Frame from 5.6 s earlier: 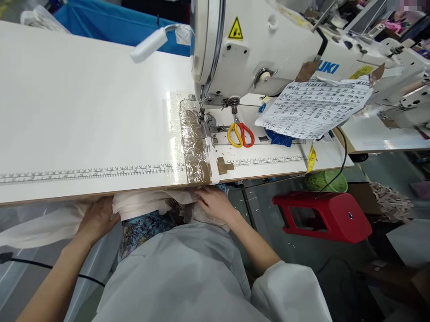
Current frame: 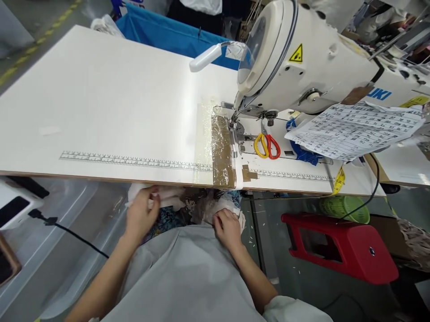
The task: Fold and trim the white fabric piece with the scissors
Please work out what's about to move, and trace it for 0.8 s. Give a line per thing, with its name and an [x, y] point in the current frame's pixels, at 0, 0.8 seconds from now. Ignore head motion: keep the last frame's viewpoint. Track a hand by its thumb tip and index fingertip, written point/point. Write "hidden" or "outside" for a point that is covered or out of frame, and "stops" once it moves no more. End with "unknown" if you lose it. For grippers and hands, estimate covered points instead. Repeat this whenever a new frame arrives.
left hand: [157, 198]/[157, 190] [169, 206]/[170, 209]
right hand: [216, 215]/[215, 221] [184, 209]/[182, 200]

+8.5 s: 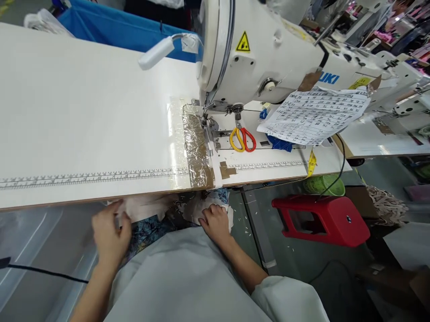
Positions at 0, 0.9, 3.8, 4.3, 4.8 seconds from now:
long white fabric strip: hidden [190, 242] [195, 168] [175, 177] [152, 209]
left hand: [134, 214]/[133, 203] [149, 252]/[133, 260] unknown
right hand: [200, 217]/[204, 215] [228, 231]/[233, 237] [252, 172]/[252, 160] [249, 185]/[249, 175] [209, 212]/[211, 211]

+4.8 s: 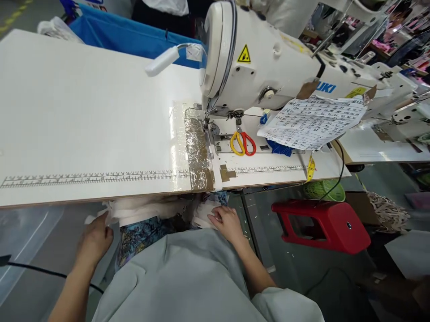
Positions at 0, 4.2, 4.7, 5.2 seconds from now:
long white fabric strip: hidden [189, 172] [177, 172] [160, 207]
right hand: [208, 214]/[210, 213] [246, 180]/[245, 165] [248, 181]/[253, 167] [223, 208]/[216, 200]

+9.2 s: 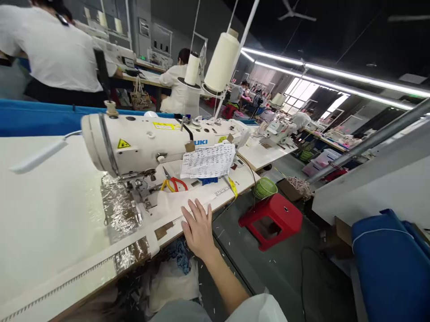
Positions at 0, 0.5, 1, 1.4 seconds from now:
long white fabric strip: [121, 245] [134, 238] [80, 268] [83, 307]
right hand: [184, 222]/[181, 208] [198, 211]/[196, 200] [170, 241]/[163, 224] [175, 253]/[168, 250]

